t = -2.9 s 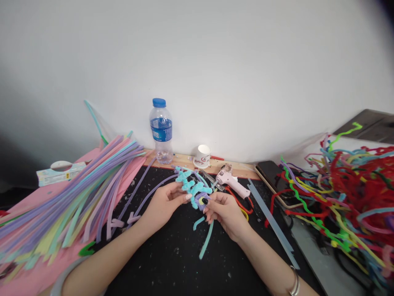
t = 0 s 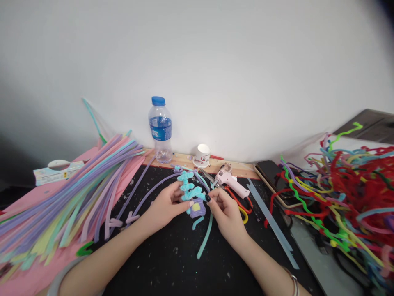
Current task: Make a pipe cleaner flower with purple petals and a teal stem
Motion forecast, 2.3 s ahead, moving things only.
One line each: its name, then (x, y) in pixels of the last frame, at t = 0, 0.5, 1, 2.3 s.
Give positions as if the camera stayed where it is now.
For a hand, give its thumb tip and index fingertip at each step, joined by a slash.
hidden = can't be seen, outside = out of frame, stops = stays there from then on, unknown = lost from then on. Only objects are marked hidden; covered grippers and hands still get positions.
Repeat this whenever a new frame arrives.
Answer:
left hand: (196, 202)/(193, 187) (195, 200)/(195, 184) (193, 195)/(190, 181) (188, 188)/(189, 190)
right hand: (209, 199)/(208, 202) (208, 200)/(205, 203) (200, 204)/(202, 208) (202, 199)/(202, 210)

